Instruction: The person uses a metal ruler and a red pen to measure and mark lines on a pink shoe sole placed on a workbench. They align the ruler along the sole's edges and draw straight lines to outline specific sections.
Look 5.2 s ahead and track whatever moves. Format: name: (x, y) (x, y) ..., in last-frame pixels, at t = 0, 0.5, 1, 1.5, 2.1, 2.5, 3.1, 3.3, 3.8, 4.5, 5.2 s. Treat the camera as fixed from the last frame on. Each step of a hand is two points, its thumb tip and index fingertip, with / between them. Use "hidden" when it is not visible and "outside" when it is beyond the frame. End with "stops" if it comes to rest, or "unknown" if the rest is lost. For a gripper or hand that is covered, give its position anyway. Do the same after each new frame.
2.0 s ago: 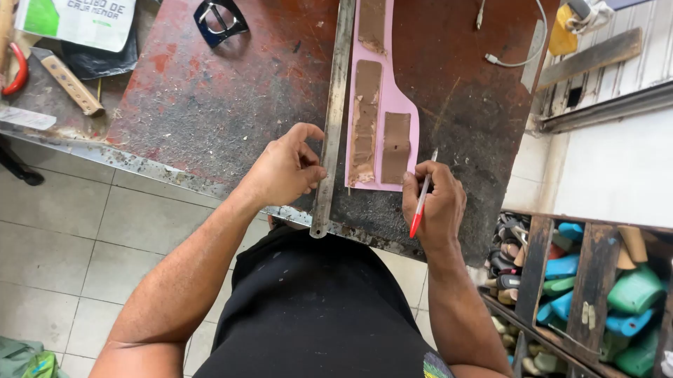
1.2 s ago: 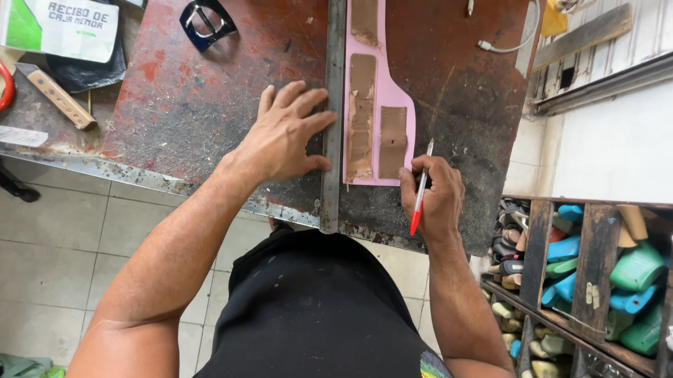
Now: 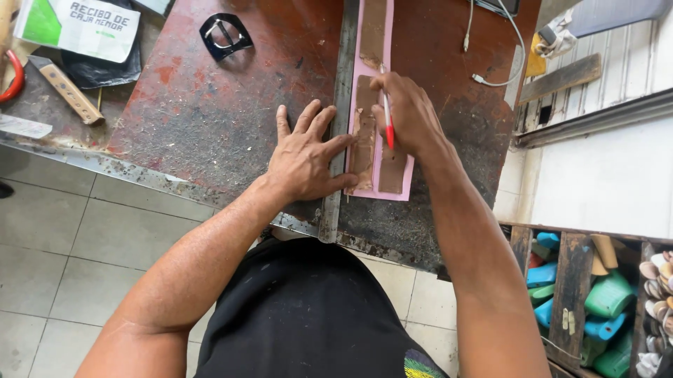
long metal ruler: (342, 105) (338, 111) (341, 101) (344, 91) (342, 114) (346, 113) (349, 115) (348, 118) stops
red-capped ballpoint pen: (387, 110) (391, 103) (389, 103) (388, 103) (339, 243) (334, 265) (339, 255) (338, 253) (344, 250) (362, 225) (358, 225)
pink sole piece with brown patches: (371, 80) (367, 88) (370, 82) (369, 78) (379, 91) stops
left hand: (358, 184)/(351, 141) (334, 181)/(344, 131) (348, 148)/(338, 118) (349, 131)/(340, 113) (333, 124)/(339, 101) (338, 124)/(341, 98) (341, 137)/(346, 100) (345, 162)/(355, 98) (340, 171)/(356, 101) (333, 179)/(355, 100) (333, 180)/(354, 99)
right hand: (374, 113)/(374, 88) (372, 106)/(379, 86) (371, 107)/(376, 86) (372, 108)/(374, 87) (305, 254)/(321, 210) (320, 237)/(321, 237) (324, 234)/(329, 234) (325, 234)/(329, 234) (322, 235)/(336, 228) (341, 211)/(355, 203) (314, 242)/(353, 204)

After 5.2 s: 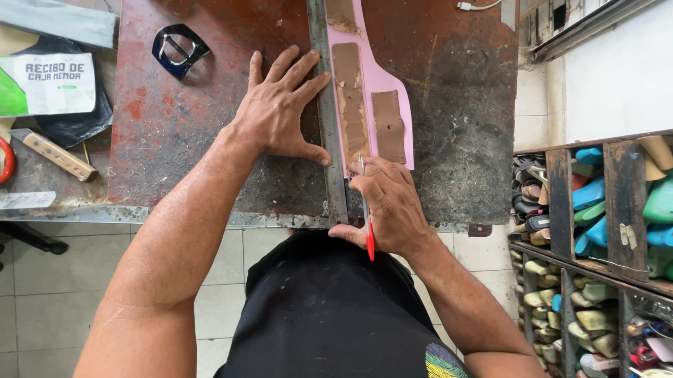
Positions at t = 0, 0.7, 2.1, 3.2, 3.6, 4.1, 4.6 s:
left hand: (330, 167)/(328, 74) (311, 88)/(334, 49) (318, 107)/(331, 27) (320, 106)/(332, 32) (320, 107)/(331, 31) (319, 106)/(331, 32) (316, 107)/(330, 51)

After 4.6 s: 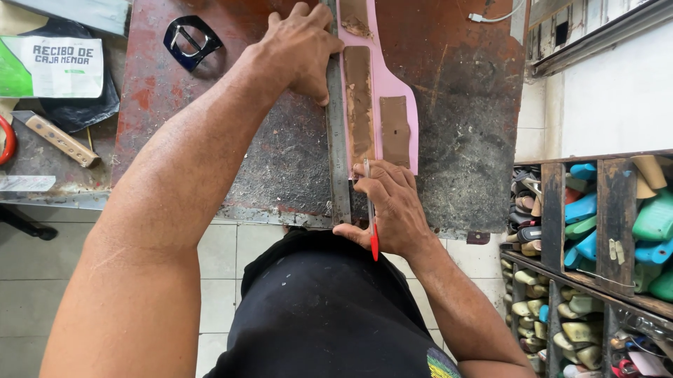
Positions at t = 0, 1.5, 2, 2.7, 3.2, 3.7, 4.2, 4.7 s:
red-capped ballpoint pen: (371, 210) (397, 28) (381, 33) (388, 142) (390, 165) (372, 44) (376, 69) (452, 190)
left hand: (325, 106)/(342, 51) (346, 154)/(337, 47) (345, 154)/(336, 45) (345, 154)/(338, 46) (346, 152)/(337, 46) (343, 150)/(337, 46) (344, 152)/(338, 45) (331, 158)/(360, 87)
right hand: (333, 230)/(358, 190) (356, 39)/(358, 37) (350, 43)/(352, 43) (357, 142)/(359, 151) (357, 176)/(359, 176) (344, 67)/(349, 67) (348, 76)/(348, 84) (421, 176)/(414, 169)

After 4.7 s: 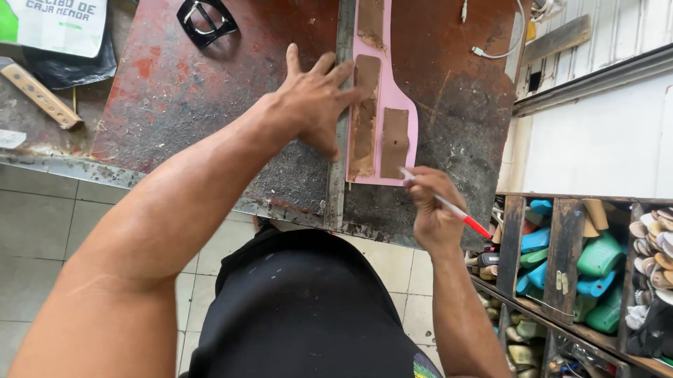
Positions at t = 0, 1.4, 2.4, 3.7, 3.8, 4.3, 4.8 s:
long metal ruler: (342, 118) (313, 65) (290, 109) (292, 69) stops
red-capped ballpoint pen: (446, 204) (421, 201) (482, 208) (419, 160) stops
pink sole piece with brown patches: (373, 69) (373, 69) (379, 125) (382, 110) (383, 108) (384, 100) (383, 100)
left hand: (332, 158)/(369, 94) (334, 178)/(341, 152) (281, 172)/(289, 147) (352, 140)/(361, 126) (352, 141)/(361, 123) (353, 138)/(365, 113) (353, 139)/(365, 113)
right hand: (418, 187)/(412, 180) (402, 190)/(412, 177) (450, 203)/(465, 182) (389, 140)/(395, 143) (389, 139)/(395, 141) (391, 142)/(396, 144) (390, 144)/(395, 146)

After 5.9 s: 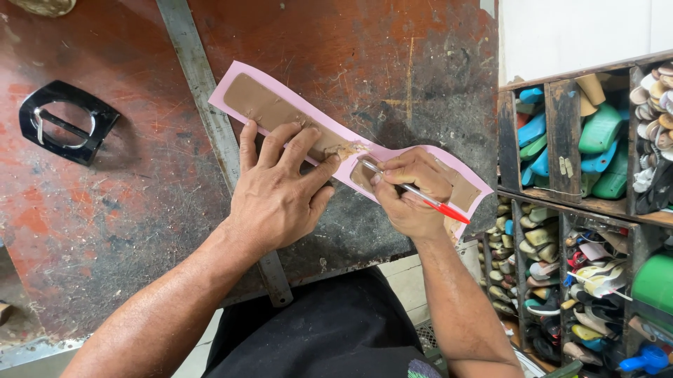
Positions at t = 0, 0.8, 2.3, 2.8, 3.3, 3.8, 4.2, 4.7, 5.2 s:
red-capped ballpoint pen: (416, 192) (414, 196) (413, 195) (413, 189) (417, 201) (461, 172) (474, 204) (443, 224) (441, 224)
pink sole piece with brown patches: (355, 153) (355, 153) (353, 153) (352, 152) (356, 150) (372, 155) (389, 196) stops
left hand: (331, 189)/(334, 164) (331, 186)/(334, 163) (329, 181)/(333, 161) (329, 182)/(333, 161) (332, 186)/(336, 162) (331, 186)/(335, 131) (362, 232)/(369, 201) (370, 224)/(376, 194) (371, 222)/(379, 193)
right hand: (382, 172)/(386, 181) (378, 175)/(384, 184) (371, 185)/(380, 195) (370, 187)/(381, 191) (387, 172)/(390, 181) (428, 153)/(431, 159) (431, 188)/(442, 192) (412, 196)/(417, 202) (411, 197)/(415, 203)

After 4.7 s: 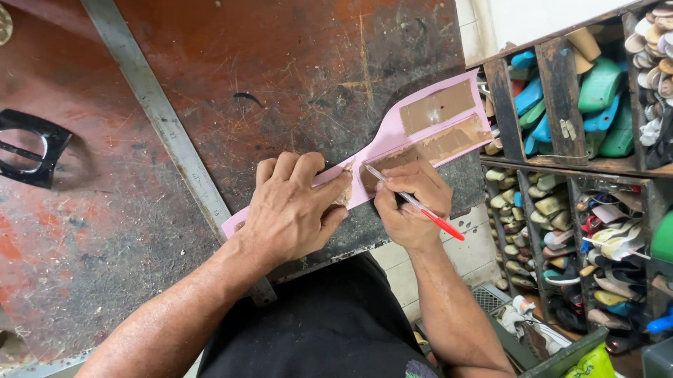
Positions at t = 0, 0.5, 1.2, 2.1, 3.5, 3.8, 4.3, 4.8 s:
red-capped ballpoint pen: (414, 203) (412, 203) (416, 199) (422, 186) (449, 178) (473, 183) (414, 153) (404, 158)
pink sole piece with brown patches: (359, 176) (357, 177) (357, 176) (356, 177) (358, 180) (347, 168) (337, 158) (335, 158)
left hand: (342, 212)/(343, 181) (343, 210)/(347, 179) (344, 208)/(345, 178) (345, 209)/(345, 181) (344, 206)/(350, 181) (329, 168)/(331, 180) (323, 193)/(314, 165) (326, 196)/(315, 167)
right hand: (380, 179)/(385, 184) (379, 180)/(383, 185) (380, 179)/(386, 184) (381, 179)/(389, 179) (412, 166)/(422, 172) (419, 174)/(440, 176) (365, 168)/(376, 160) (362, 165)/(370, 165)

